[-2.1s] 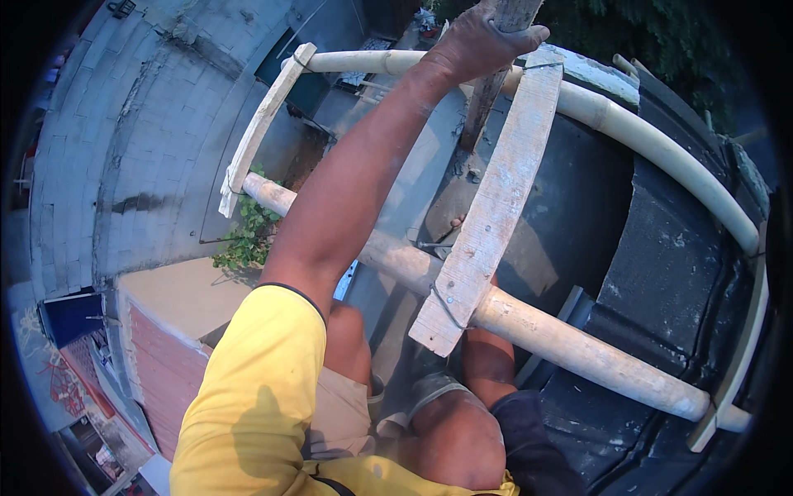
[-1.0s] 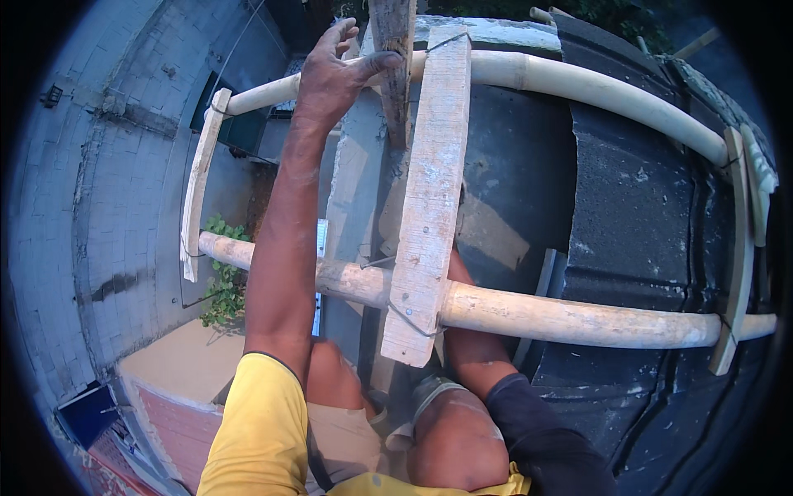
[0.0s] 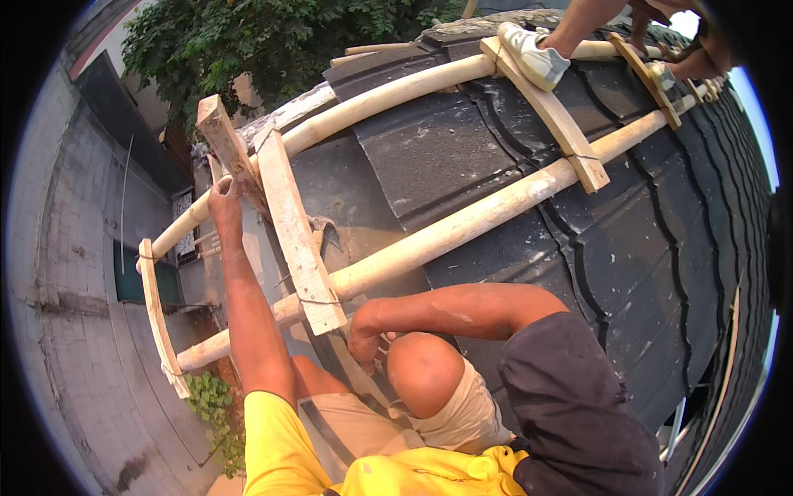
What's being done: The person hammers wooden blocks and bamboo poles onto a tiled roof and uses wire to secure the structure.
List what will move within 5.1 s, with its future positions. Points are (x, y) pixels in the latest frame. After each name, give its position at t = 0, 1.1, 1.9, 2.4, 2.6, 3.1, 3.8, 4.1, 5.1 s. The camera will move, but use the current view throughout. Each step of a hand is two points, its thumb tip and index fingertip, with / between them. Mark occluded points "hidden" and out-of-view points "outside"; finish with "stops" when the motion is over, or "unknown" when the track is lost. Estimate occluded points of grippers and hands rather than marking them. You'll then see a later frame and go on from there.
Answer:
right hand: (369, 372)/(371, 363) (481, 179)/(483, 178) (482, 182)/(484, 183) (477, 185)/(478, 186) (480, 185)/(485, 186) (468, 195)/(476, 193) stops

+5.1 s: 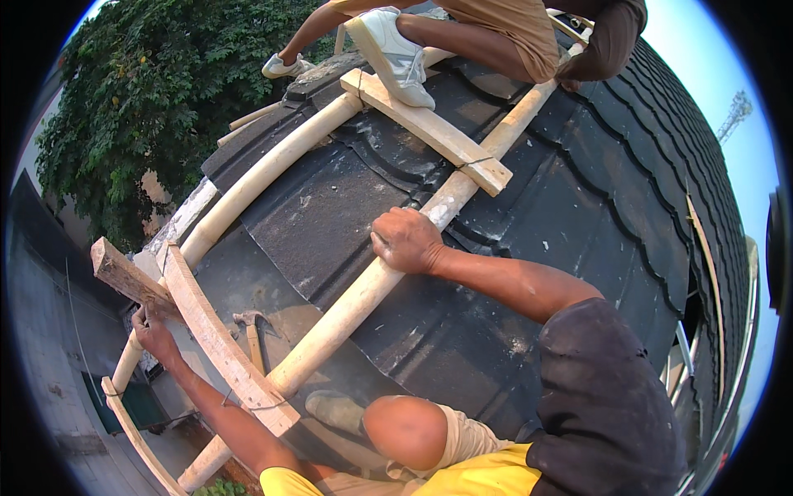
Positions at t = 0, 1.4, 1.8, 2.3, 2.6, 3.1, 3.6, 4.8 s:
left hand: (145, 304)/(146, 306) (143, 302)/(143, 304) (148, 299)/(147, 303) (149, 294)/(148, 299) (150, 295)/(146, 299) (151, 300)/(147, 298) (150, 302)/(149, 305) (196, 341)/(197, 348)
right hand: (373, 240)/(381, 236) (372, 231)/(380, 230) (377, 231)/(382, 230) (380, 225)/(384, 226) (380, 225)/(384, 224) (384, 224)/(386, 223) stops

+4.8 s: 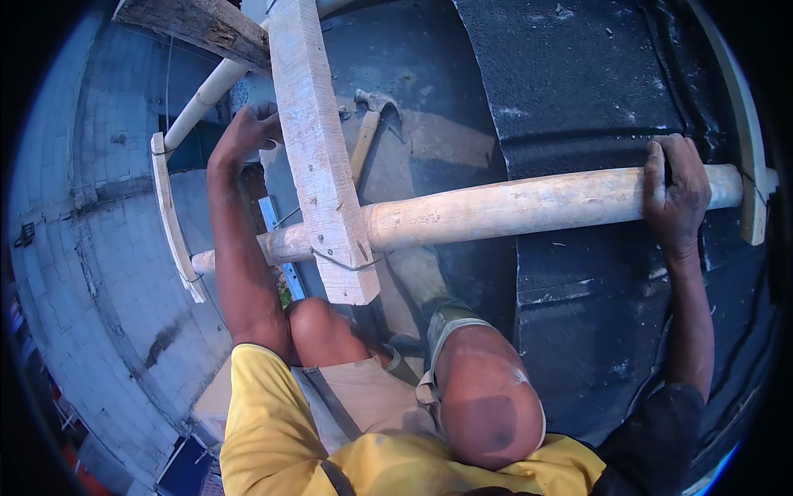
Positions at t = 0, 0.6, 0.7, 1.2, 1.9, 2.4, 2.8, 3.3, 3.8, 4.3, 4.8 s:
left hand: (293, 108)/(291, 115) (279, 108)/(269, 103) (253, 115)/(248, 110) (289, 150)/(281, 153) (300, 208)/(310, 200) (284, 201)/(297, 206) (288, 194)/(289, 190) (286, 199)/(296, 201) (299, 209)/(286, 196) (327, 177)/(286, 144) unknown
right hand: (657, 149)/(658, 152) (666, 147)/(665, 140) (666, 144)/(665, 137) (667, 144)/(666, 143) (661, 147)/(660, 151) (642, 146)/(653, 157) (634, 146)/(647, 159) (639, 145)/(652, 156) (631, 155)/(647, 169) (607, 160)/(622, 172) (581, 163)/(580, 159)

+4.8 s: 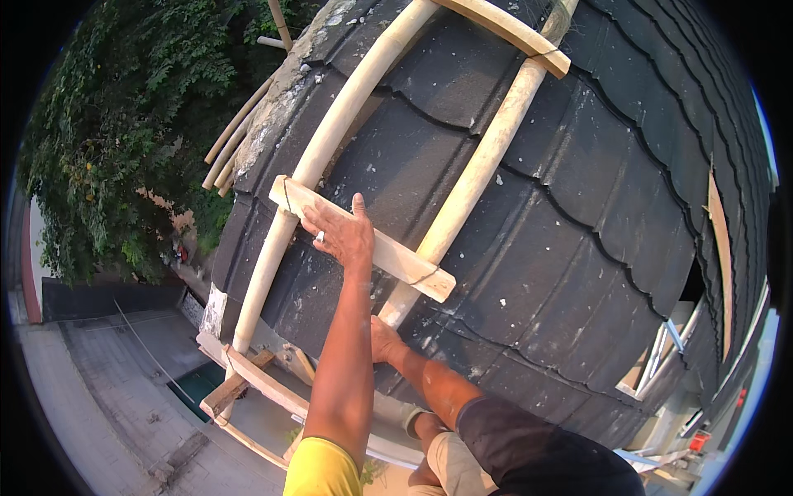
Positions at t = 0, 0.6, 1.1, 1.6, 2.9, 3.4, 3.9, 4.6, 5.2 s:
coil of dark wire: hidden outside (512, 17) outside (491, 338) (372, 441) (362, 436) (380, 429) (386, 417)
left hand: (358, 200)/(313, 203) (341, 222)/(304, 213) (347, 227)/(309, 216) (348, 230)/(312, 218) (341, 393)/(406, 381) (353, 428)/(371, 417) (337, 431)/(350, 424) (340, 411)/(363, 421) (287, 352)/(300, 356)
right hand: (356, 341)/(356, 337) (506, 56)/(499, 51) (538, 45)/(579, 61) outside (555, 373)/(551, 341) (437, 494)/(440, 478) (435, 479)/(444, 477) (460, 483)/(452, 476) outside

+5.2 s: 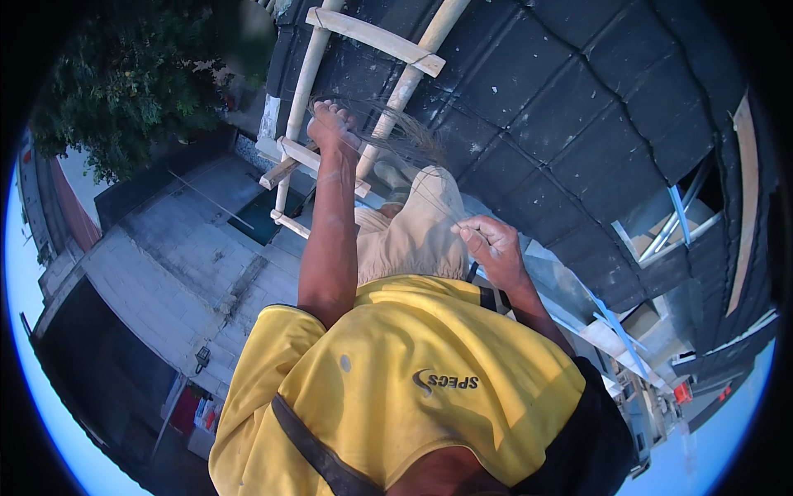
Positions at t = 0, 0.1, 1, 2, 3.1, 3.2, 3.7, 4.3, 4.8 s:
coil of dark wire: (378, 134) (386, 136) (349, 45) outside stops
length of thin tie wire: hidden hidden (565, 169) (349, 172) (346, 296) (384, 319) (328, 334) (381, 336) (375, 382)
left hand: (320, 100)/(328, 101) (322, 95)/(331, 95) (325, 22)/(343, 34) (263, 124)/(285, 126) (262, 339)/(261, 329) (274, 344)/(273, 334) (330, 322)/(343, 315) (385, 351)/(385, 342) (355, 377)/(350, 379)
right hand: (464, 234)/(458, 229) (497, 235)/(491, 230) (684, 307)/(686, 299) (426, 224)/(417, 212) (465, 189)/(453, 190) (455, 218)/(446, 222) (333, 337)/(328, 344) (386, 321)/(379, 323) (404, 389)/(395, 390)

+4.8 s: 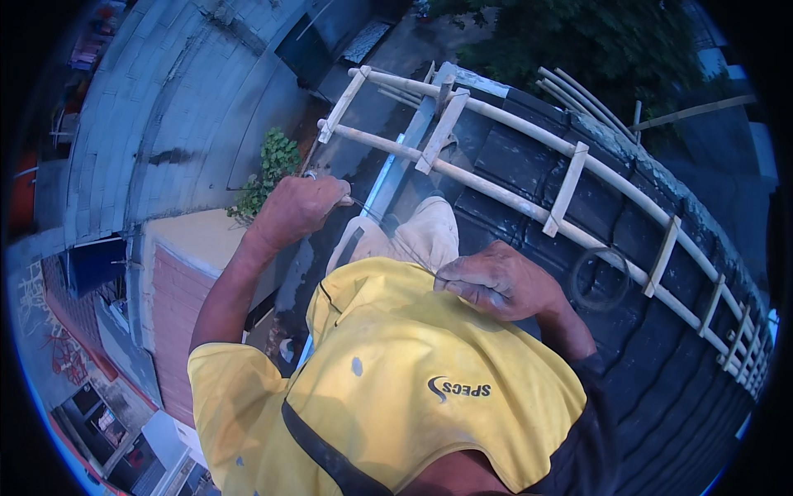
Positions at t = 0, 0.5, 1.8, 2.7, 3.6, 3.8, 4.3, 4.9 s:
length of thin tie wire: (396, 241) (455, 172) (478, 136) (445, 124) (440, 104) stops
left hand: (343, 200)/(338, 193) (376, 203)/(367, 190) (421, 108)/(414, 111) (437, 88)/(442, 77) (424, 135)/(429, 126) (437, 125)/(428, 129) (431, 127)/(433, 128) (446, 121)/(437, 125)
right hand: (456, 290)/(440, 279) (508, 162)/(503, 156) (491, 181)/(490, 179) (464, 130)/(466, 127) (452, 119)/(452, 121) (451, 122)/(450, 123) stops

